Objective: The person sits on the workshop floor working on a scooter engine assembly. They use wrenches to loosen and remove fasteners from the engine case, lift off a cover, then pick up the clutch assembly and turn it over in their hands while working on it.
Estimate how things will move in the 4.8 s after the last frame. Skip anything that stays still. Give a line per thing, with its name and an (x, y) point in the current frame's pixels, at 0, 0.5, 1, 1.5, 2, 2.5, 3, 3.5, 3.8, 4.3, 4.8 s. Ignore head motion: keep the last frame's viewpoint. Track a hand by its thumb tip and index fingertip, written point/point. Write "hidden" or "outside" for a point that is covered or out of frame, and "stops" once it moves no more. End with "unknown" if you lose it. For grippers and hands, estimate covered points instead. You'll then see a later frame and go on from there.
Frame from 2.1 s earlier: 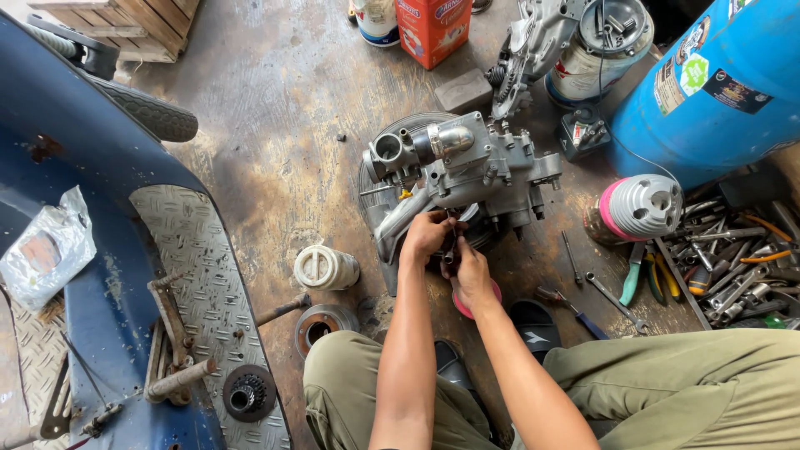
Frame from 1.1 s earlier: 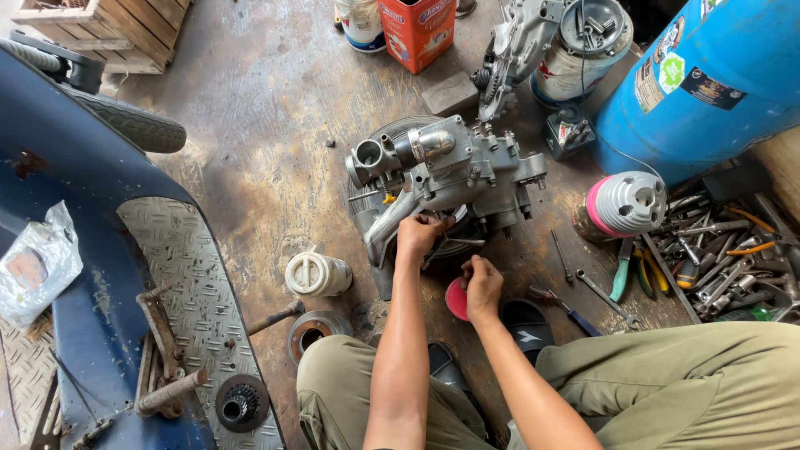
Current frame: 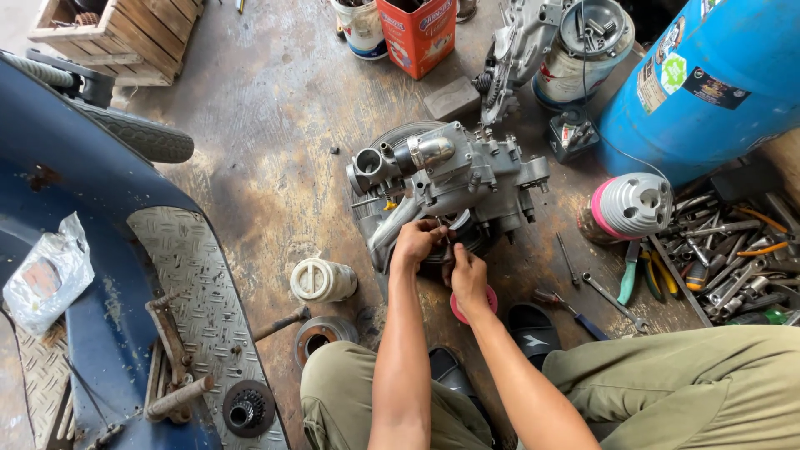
right hand: (458, 247)/(448, 265) (436, 264)/(459, 242) (449, 243)/(437, 266) (453, 241)/(435, 267) (454, 237)/(439, 258) (453, 236)/(443, 256) (453, 247)/(453, 251) (434, 261)/(446, 231) (441, 248)/(444, 233) (453, 240)/(443, 244) (449, 244)/(446, 241)

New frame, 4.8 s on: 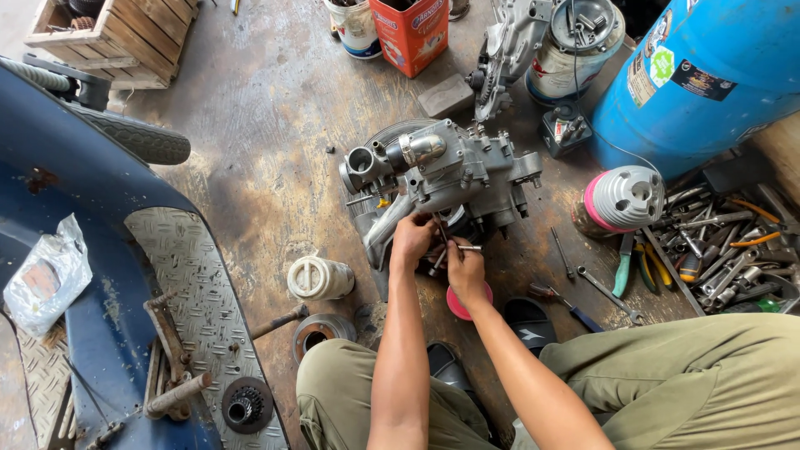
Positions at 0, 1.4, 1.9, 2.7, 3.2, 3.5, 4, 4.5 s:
Y-shaped metal socket wrench: (450, 246) (496, 227) (498, 228) (499, 230) (501, 228) (506, 234) (500, 227) (498, 229)
left hand: (441, 221)/(438, 218) (497, 208)/(500, 208) stops
right hand: (444, 244)/(441, 241) (486, 243)/(521, 222) (494, 239)/(517, 235) (515, 230)/(494, 242) (508, 234)/(512, 233) (501, 230)/(490, 255) (477, 245)/(512, 219) (517, 223)/(493, 237)

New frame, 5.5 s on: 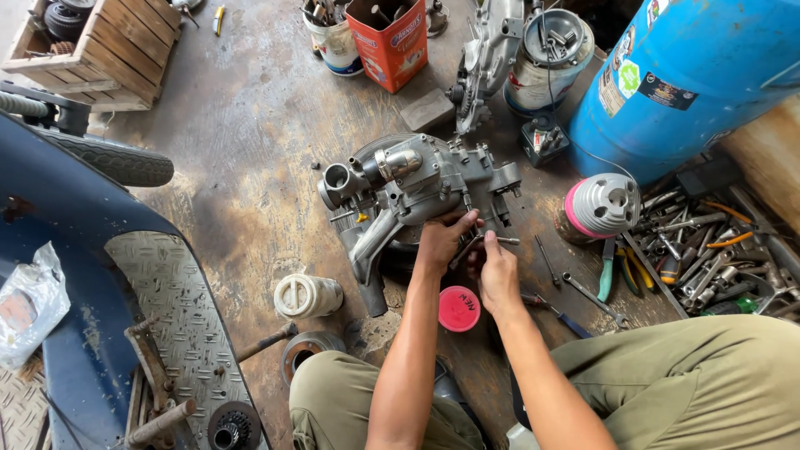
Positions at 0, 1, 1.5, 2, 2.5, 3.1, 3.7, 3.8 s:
Y-shaped metal socket wrench: (484, 238) (484, 233) (479, 237) (488, 238) (480, 227) (476, 232) (424, 248) (421, 249)
left hand: (483, 214)/(479, 215) (482, 211)/(477, 211) (476, 211)/(476, 208) (479, 216)/(478, 210) (416, 168)/(389, 129) (407, 184)/(389, 149) (384, 178)/(357, 144) (381, 175)/(354, 143)
right hand: (491, 232)/(474, 250) (492, 234)/(476, 248) (461, 247)/(484, 229) (483, 224)/(473, 235) (480, 217)/(464, 210) (474, 219)/(457, 208) (422, 240)/(415, 223) (420, 238)/(413, 221)

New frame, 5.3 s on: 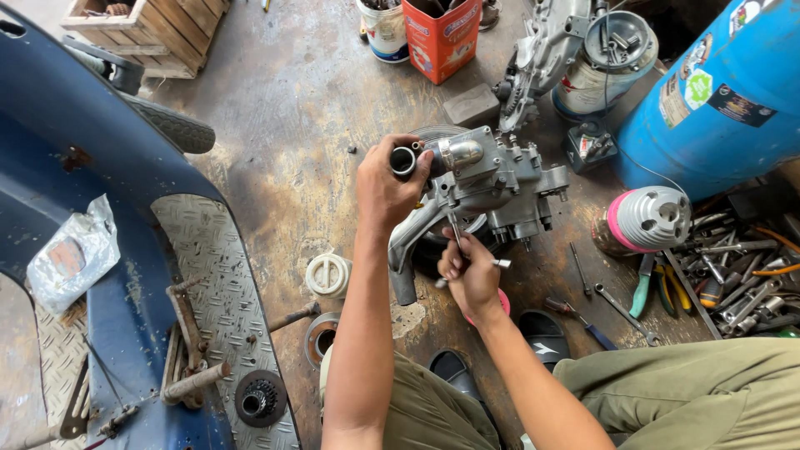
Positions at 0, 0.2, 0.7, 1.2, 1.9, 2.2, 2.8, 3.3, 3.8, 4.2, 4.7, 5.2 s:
Y-shaped metal socket wrench: (464, 255) (460, 248) (457, 244) (457, 243) (463, 249) (522, 243) (519, 232) stops
right hand: (461, 241)/(443, 229) (456, 241)/(450, 228) (456, 241)/(459, 224) (455, 235)/(452, 222) (456, 240)/(441, 234) (517, 237)/(517, 223) (519, 222)/(521, 206) (523, 220)/(509, 214) (522, 219)/(507, 211) (525, 227)/(522, 215) (522, 223)/(519, 211) (521, 222)/(513, 212)

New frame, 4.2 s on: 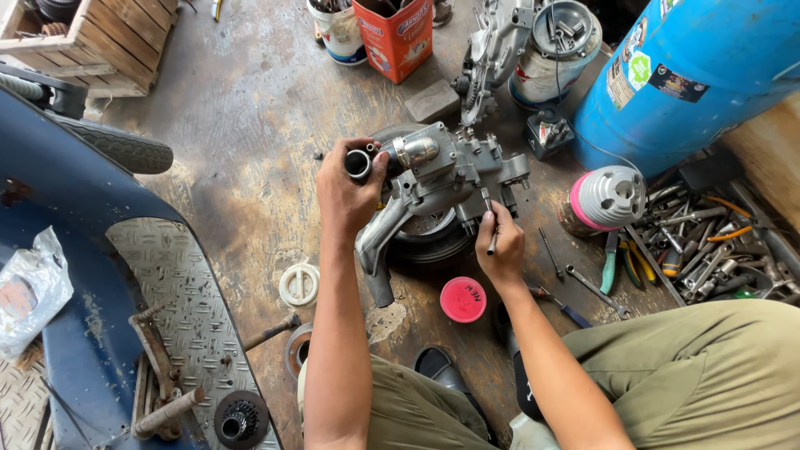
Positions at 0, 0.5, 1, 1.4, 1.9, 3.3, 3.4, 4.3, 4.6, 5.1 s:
Y-shaped metal socket wrench: (491, 222) (484, 221) (487, 220) (492, 219) (441, 246) (428, 240) (429, 241) (436, 238) (435, 254) (428, 243)
right hand: (488, 215)/(484, 204) (485, 212)/(482, 200) (484, 210)/(476, 202) (486, 209)/(473, 204) (438, 246)/(434, 238) (426, 233)/(425, 222) (425, 232)/(422, 222) (427, 230)/(417, 225) (428, 246)/(424, 238) (424, 231)/(423, 219)

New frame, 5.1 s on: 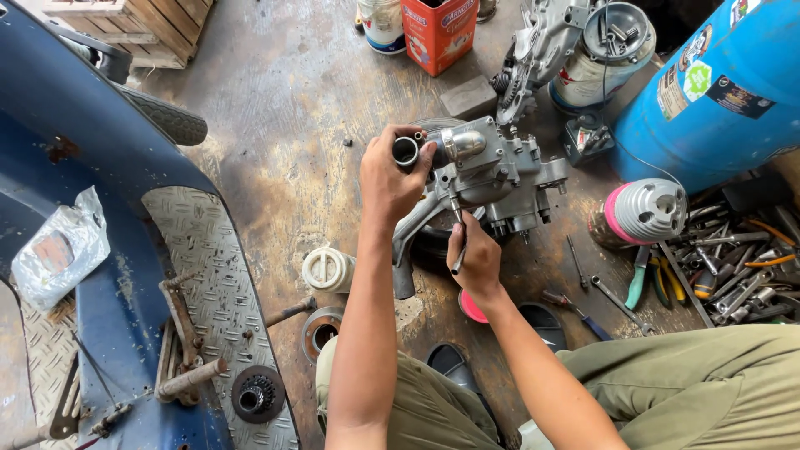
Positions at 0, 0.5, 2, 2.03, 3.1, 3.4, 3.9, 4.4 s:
Y-shaped metal socket wrench: (461, 238) (458, 238) (521, 221) (521, 221) (521, 221) (523, 219) (506, 243) (463, 235)
right hand: (459, 225)/(458, 212) (457, 222)/(450, 210) (521, 208)/(516, 201) (521, 208)/(516, 201) (522, 207)/(514, 198) (523, 207)/(511, 197) (506, 227)/(502, 215) (464, 221)/(462, 213)

